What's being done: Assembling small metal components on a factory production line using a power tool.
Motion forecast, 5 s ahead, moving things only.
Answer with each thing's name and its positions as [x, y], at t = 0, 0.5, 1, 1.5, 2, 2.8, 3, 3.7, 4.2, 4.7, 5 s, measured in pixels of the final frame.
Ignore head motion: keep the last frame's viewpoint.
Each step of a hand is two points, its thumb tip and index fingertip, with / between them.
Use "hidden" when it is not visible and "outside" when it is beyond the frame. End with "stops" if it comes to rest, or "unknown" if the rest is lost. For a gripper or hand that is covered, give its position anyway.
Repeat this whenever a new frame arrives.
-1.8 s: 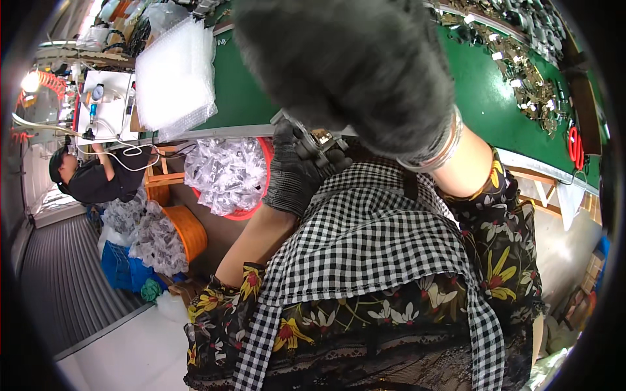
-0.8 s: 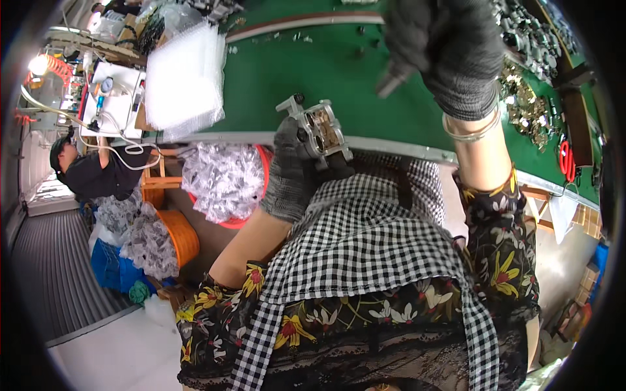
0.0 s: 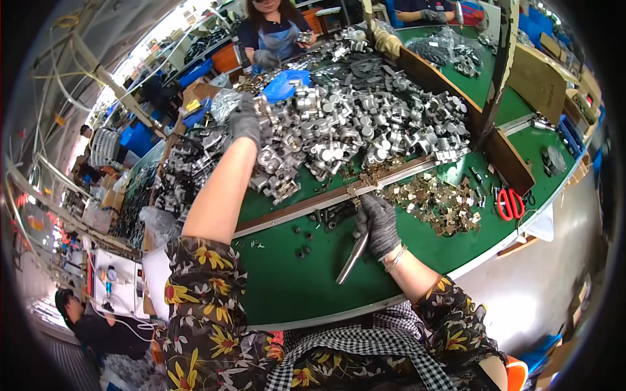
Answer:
steel rod tool: [354, 254] [358, 254] [363, 251] [362, 251] [364, 247] [382, 312] [430, 302] [452, 278] [466, 261] [394, 275] [344, 279]
silver brake caliper body: hidden hidden hidden [431, 138] [370, 124] [322, 269] [332, 284] [312, 304] [311, 308] [303, 320] [304, 327]
brass spring clip: hidden hidden hidden hidden hidden hidden hidden hidden [400, 251] [401, 256] [327, 310]
left hand: [256, 93]/[265, 106] [269, 96]/[262, 102] [348, 77]/[340, 64] [421, 136]/[417, 126] [343, 130]/[353, 136] [294, 270]/[321, 251] [307, 272]/[324, 267] [292, 295]/[303, 292] [294, 296]/[309, 294] [286, 309]/[305, 304] [283, 314]/[309, 310]
right hand: [371, 197]/[371, 206] [372, 199]/[372, 210] [373, 197]/[370, 213] [367, 196]/[365, 207] [384, 182]/[377, 198] [336, 274]/[345, 282] [371, 272]/[379, 264] [422, 197]/[427, 193] [411, 242]/[416, 240] [400, 245]/[399, 238] [332, 302]/[332, 292]

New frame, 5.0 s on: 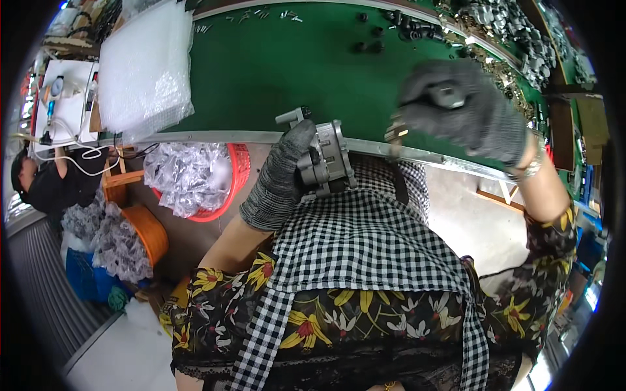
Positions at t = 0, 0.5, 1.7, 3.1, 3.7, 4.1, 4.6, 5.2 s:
steel rod tool: [448, 97] [318, 123] hidden [448, 112] [460, 93] [454, 81] [414, 86] [415, 99]
silver brake caliper body: [324, 154] [308, 171] [314, 153] [330, 144] outside outside hidden hidden
brass spring clip: [396, 134] [317, 167] [325, 148] [337, 141] hidden hidden hidden hidden
left hand: [303, 123]/[334, 129] [273, 130]/[300, 122] [283, 129]/[308, 127] [292, 116]/[332, 122] outside unknown
right hand: [411, 124]/[414, 109] [318, 139]/[315, 131] [426, 124]/[404, 123] [496, 52]/[476, 78] [482, 45]/[470, 55] [464, 37]/[452, 48] [436, 38]/[426, 53] [414, 46]/[422, 30]

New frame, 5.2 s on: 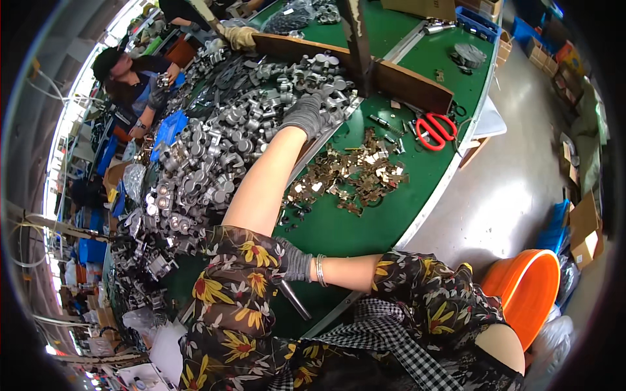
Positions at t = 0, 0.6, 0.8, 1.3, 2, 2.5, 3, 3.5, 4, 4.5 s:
steel rod tool: [291, 295] [290, 269] [288, 258] hidden hidden hidden [306, 140] [327, 169] [355, 210] [351, 246]
silver brake caliper body: [331, 108] [173, 253] [221, 327] [276, 326] [284, 318] [288, 320] [286, 320] [288, 316] [267, 270] [262, 266]
brass spring clip: hidden hidden hidden hidden hidden hidden hidden hidden [298, 198] [284, 222]
left hand: [329, 115]/[325, 94] [168, 266]/[194, 224] [205, 338]/[221, 303] [250, 344]/[258, 325] [254, 333]/[262, 319] [258, 335]/[270, 320] [260, 334]/[266, 321] [260, 329]/[268, 318] [257, 281]/[242, 279] [272, 228]/[268, 226]
right hand: [257, 276]/[251, 257] [253, 227]/[263, 240] [243, 192]/[259, 212] [345, 149]/[341, 142] [331, 236]/[331, 226] [326, 228]/[327, 206] [307, 152]/[302, 143] [319, 146]/[326, 137] [298, 195]/[303, 191] [295, 231]/[300, 218]

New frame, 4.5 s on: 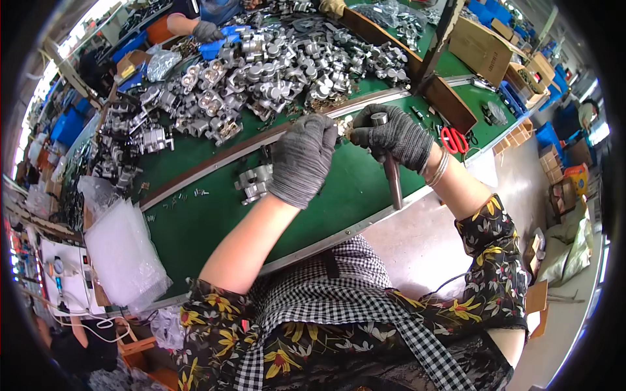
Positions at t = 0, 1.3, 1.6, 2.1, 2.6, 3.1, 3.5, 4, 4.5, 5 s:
steel rod tool: [391, 172] [437, 172] [430, 174] [433, 178] [422, 175] [397, 192] [352, 171] [349, 160] [387, 193] [377, 206]
silver brake caliper body: [255, 183] [255, 183] [255, 183] [255, 183] [255, 183] [255, 183] [255, 183] [261, 179] [266, 176] [249, 197]
brass spring clip: [344, 127] [380, 144] [380, 142] [382, 154] [382, 143] [336, 153] [324, 178] [318, 185] [335, 182] [319, 199]
left hand: [331, 128]/[325, 125] [365, 136]/[364, 134] [367, 139]/[366, 136] [367, 149]/[365, 147] [339, 124]/[341, 115] [328, 156]/[329, 155] [311, 174]/[307, 169] [308, 179]/[304, 173] [268, 173]/[256, 158] [248, 211]/[250, 187]
right hand: [354, 137]/[357, 133] [391, 159]/[391, 154] [393, 156]/[393, 154] [396, 162]/[395, 162] [390, 137]/[389, 137] [345, 155]/[349, 142] [329, 195]/[331, 175] [318, 176]/[324, 158] [341, 169]/[343, 164] [330, 186]/[326, 177]

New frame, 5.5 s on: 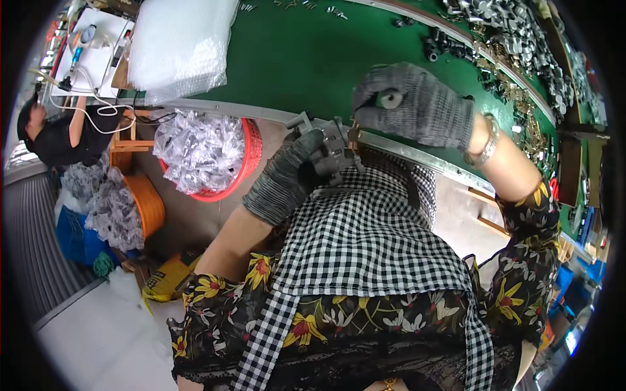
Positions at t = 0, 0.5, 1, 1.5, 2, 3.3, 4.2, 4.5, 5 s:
steel rod tool: [391, 100] [339, 117] [355, 119] [404, 109] [444, 104] [458, 132] hidden hidden [476, 126]
silver brake caliper body: [330, 147] [340, 158] [342, 159] [342, 159] [340, 162] [350, 140] [360, 147] [348, 147] [367, 116]
brass spring clip: [354, 137] [349, 153] [354, 154] [354, 157] [355, 161] [362, 141] hidden hidden [386, 114]
left hand: [317, 130]/[339, 131] [322, 131]/[336, 126] [318, 127]/[343, 128] [329, 123]/[347, 125] [331, 122]/[344, 130] [326, 108]/[356, 127] [339, 104]/[355, 112] [334, 112]/[348, 120] [351, 86]/[380, 93]
right hand: [365, 112]/[360, 104] [351, 123]/[344, 118] [361, 131]/[351, 121] [359, 129]/[351, 122] [341, 127]/[340, 126] [473, 70]/[457, 70] [393, 123]/[374, 94] [333, 94]/[326, 72] [525, 77]/[504, 100]

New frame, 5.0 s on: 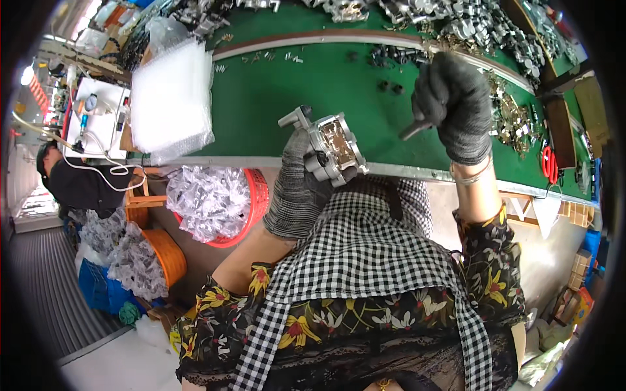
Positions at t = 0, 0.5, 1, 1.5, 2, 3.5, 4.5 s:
steel rod tool: [417, 127] [433, 103] [441, 98] [440, 98] [409, 111] [395, 112] [441, 92]
silver brake caliper body: [332, 148] [355, 14] outside hidden hidden hidden hidden
silver brake caliper body: hidden hidden hidden hidden hidden [501, 41] [380, 15]
left hand: [298, 128]/[332, 126] outside outside outside [501, 43]/[493, 27] [503, 43]/[498, 37] outside/[421, 15]
right hand: [448, 57]/[442, 90] [447, 42]/[444, 60] [453, 51]/[448, 69] [438, 46]/[438, 73] [408, 69]/[409, 71] [400, 56]/[396, 48] [464, 39]/[466, 58]

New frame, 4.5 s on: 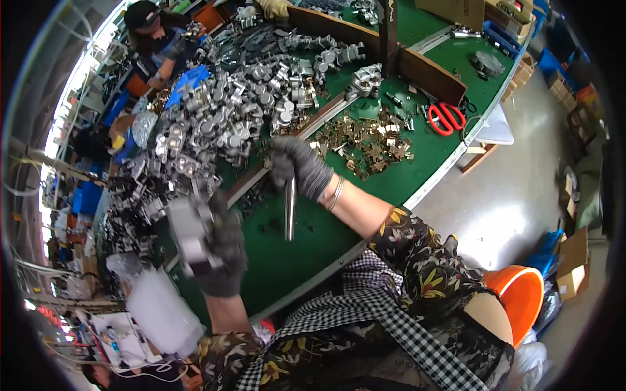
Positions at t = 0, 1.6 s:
steel rod tool: [291, 203] [326, 204]
silver brake caliper body: [194, 233] [255, 276]
left hand: [182, 227]/[214, 196] [258, 279]/[259, 265]
right hand: [272, 139]/[286, 153] [263, 186]/[275, 183]

